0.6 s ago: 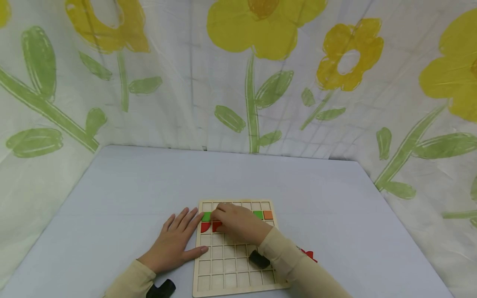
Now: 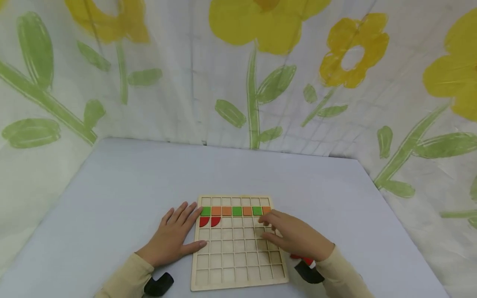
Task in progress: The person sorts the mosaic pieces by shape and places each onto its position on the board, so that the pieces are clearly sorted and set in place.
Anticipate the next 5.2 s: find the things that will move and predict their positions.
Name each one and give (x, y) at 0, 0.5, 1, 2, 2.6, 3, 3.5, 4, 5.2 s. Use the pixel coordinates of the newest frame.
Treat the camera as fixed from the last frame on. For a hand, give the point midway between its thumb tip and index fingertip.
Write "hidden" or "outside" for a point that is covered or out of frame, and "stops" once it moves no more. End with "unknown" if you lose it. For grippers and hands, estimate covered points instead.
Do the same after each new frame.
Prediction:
red quarter-circle tile: hidden (306, 254) (302, 248) (268, 232) (232, 222) (226, 222) stops
right hand: (258, 231) (302, 255) (300, 250) (261, 234) (227, 222) (225, 222) (224, 222) (240, 212) (284, 249)

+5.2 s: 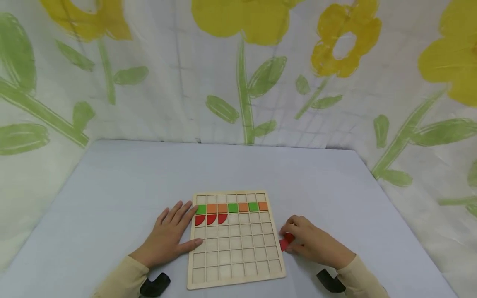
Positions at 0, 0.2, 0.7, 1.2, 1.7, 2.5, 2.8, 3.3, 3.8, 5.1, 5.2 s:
red quarter-circle tile: (288, 238) (289, 239) (264, 224) (237, 220) (234, 219) stops
red quarter-circle tile: (300, 245) (300, 245) (300, 245) (300, 245) (300, 245) (300, 245) (303, 249) (305, 254) (296, 252) (246, 220) (245, 220)
right hand: (280, 245) (281, 246) (261, 229) (235, 223) (233, 220) (283, 236) (298, 248) (298, 257) (293, 259) (241, 223) (241, 223)

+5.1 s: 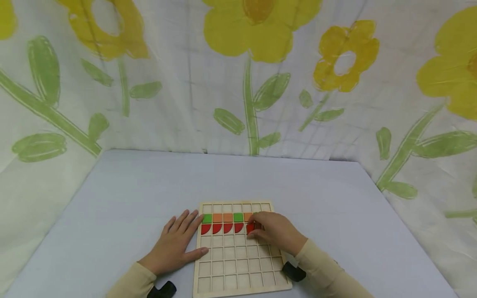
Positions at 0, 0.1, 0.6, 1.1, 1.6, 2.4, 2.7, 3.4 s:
red quarter-circle tile: (296, 249) (296, 249) (296, 249) (296, 249) (296, 249) (297, 248) (289, 244) (269, 233)
right hand: (246, 231) (246, 231) (247, 228) (274, 232) (297, 261) (289, 253) (282, 249) (263, 234)

